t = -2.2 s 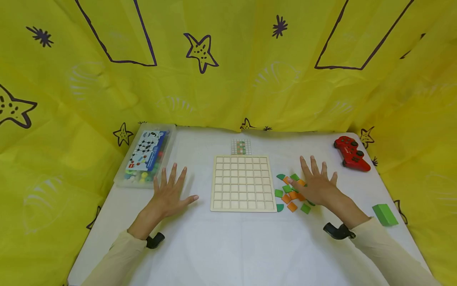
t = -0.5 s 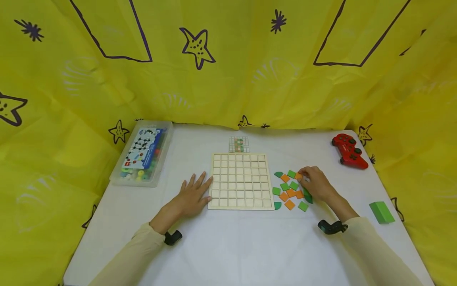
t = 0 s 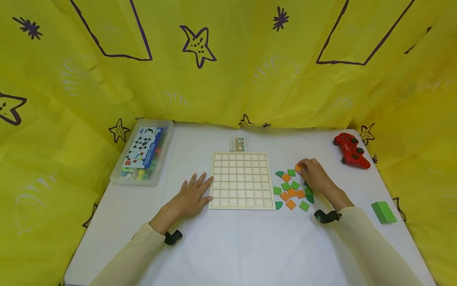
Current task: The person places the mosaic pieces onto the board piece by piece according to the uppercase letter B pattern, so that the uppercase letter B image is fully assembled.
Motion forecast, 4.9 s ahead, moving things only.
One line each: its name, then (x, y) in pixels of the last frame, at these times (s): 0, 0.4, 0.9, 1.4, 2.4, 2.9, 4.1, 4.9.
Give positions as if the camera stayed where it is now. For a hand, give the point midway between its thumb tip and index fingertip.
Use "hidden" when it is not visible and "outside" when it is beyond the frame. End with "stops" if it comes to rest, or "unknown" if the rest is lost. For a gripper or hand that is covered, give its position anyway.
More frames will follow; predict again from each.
orange square tile: (298, 168) (277, 159) (239, 161) (232, 163) stops
light green square tile: (291, 172) (291, 172) (291, 172) (291, 172) (292, 172) (292, 172) (268, 158) (240, 164)
right hand: (302, 168) (281, 159) (243, 160) (235, 165) (288, 166) (297, 173) (271, 157) (243, 165)

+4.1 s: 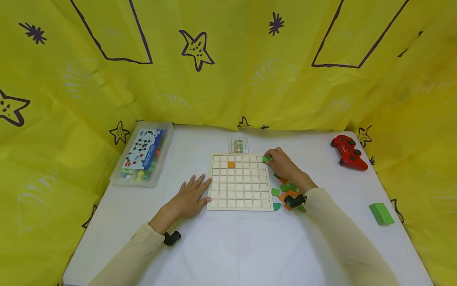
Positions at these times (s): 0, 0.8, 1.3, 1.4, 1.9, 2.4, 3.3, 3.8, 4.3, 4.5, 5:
light green square tile: (266, 160) (238, 165) stops
dark green quarter-circle tile: (278, 175) (278, 175) (278, 175) (278, 175) (278, 171) (277, 167) (274, 163) (265, 159) (249, 164) stops
right hand: (269, 159) (241, 166) (262, 162) (269, 163) (283, 172) (279, 169) (278, 164) (269, 159) (251, 164) stops

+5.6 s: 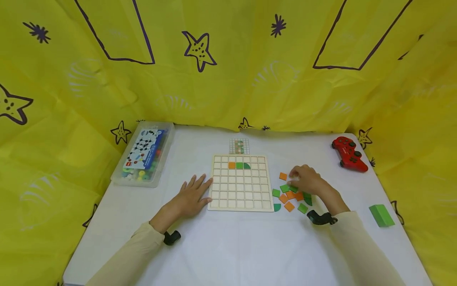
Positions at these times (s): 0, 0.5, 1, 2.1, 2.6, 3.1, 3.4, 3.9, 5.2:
light green square tile: (293, 188) (294, 181) (296, 172) (234, 171) stops
orange square tile: (283, 176) (283, 176) (283, 176) (283, 176) (283, 176) (283, 176) (284, 175) (281, 171) (248, 173)
right hand: (292, 180) (298, 180) (299, 172) (238, 173) (238, 175) (279, 172) (287, 176) (284, 170) (250, 174)

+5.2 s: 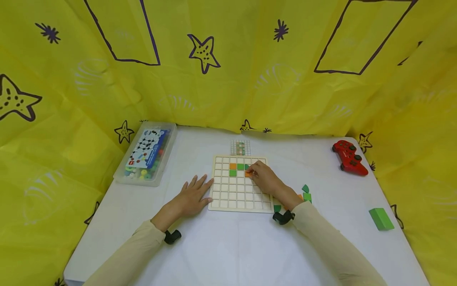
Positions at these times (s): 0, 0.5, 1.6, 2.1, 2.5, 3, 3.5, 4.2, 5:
orange square tile: (290, 196) (290, 196) (283, 188) (283, 185) (292, 180) (287, 170) (255, 168) (233, 179) (233, 180)
right hand: (251, 175) (265, 171) (286, 188) (287, 185) (296, 181) (290, 170) (258, 169) (236, 182) (271, 173)

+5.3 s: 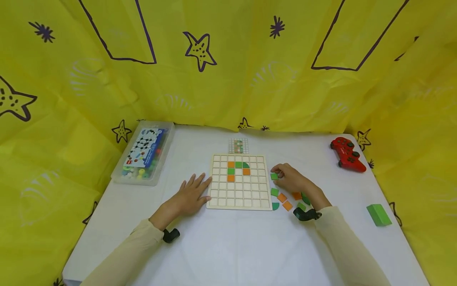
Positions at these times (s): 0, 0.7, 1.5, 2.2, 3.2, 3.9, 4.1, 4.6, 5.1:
light green square tile: (274, 176) (276, 172) (245, 175) (238, 179) stops
dark green quarter-circle tile: (304, 186) (304, 186) (304, 186) (304, 186) (301, 181) (296, 181) (291, 179) (267, 176) (248, 179)
right hand: (276, 177) (279, 172) (248, 176) (245, 182) (302, 182) (298, 183) (294, 181) (269, 177) (249, 181)

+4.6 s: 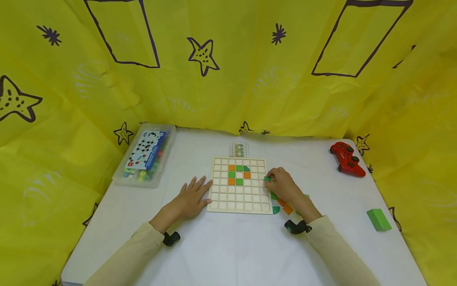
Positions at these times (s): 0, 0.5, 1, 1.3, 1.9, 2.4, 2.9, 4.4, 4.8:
dark green quarter-circle tile: (268, 179) (248, 182) stops
light green square tile: (305, 198) (305, 198) (305, 198) (305, 197) (305, 196) (296, 187) (279, 180) (231, 189) (232, 189)
right hand: (270, 180) (250, 184) (250, 184) (270, 183) (310, 196) (299, 188) (283, 180) (236, 192) (270, 193)

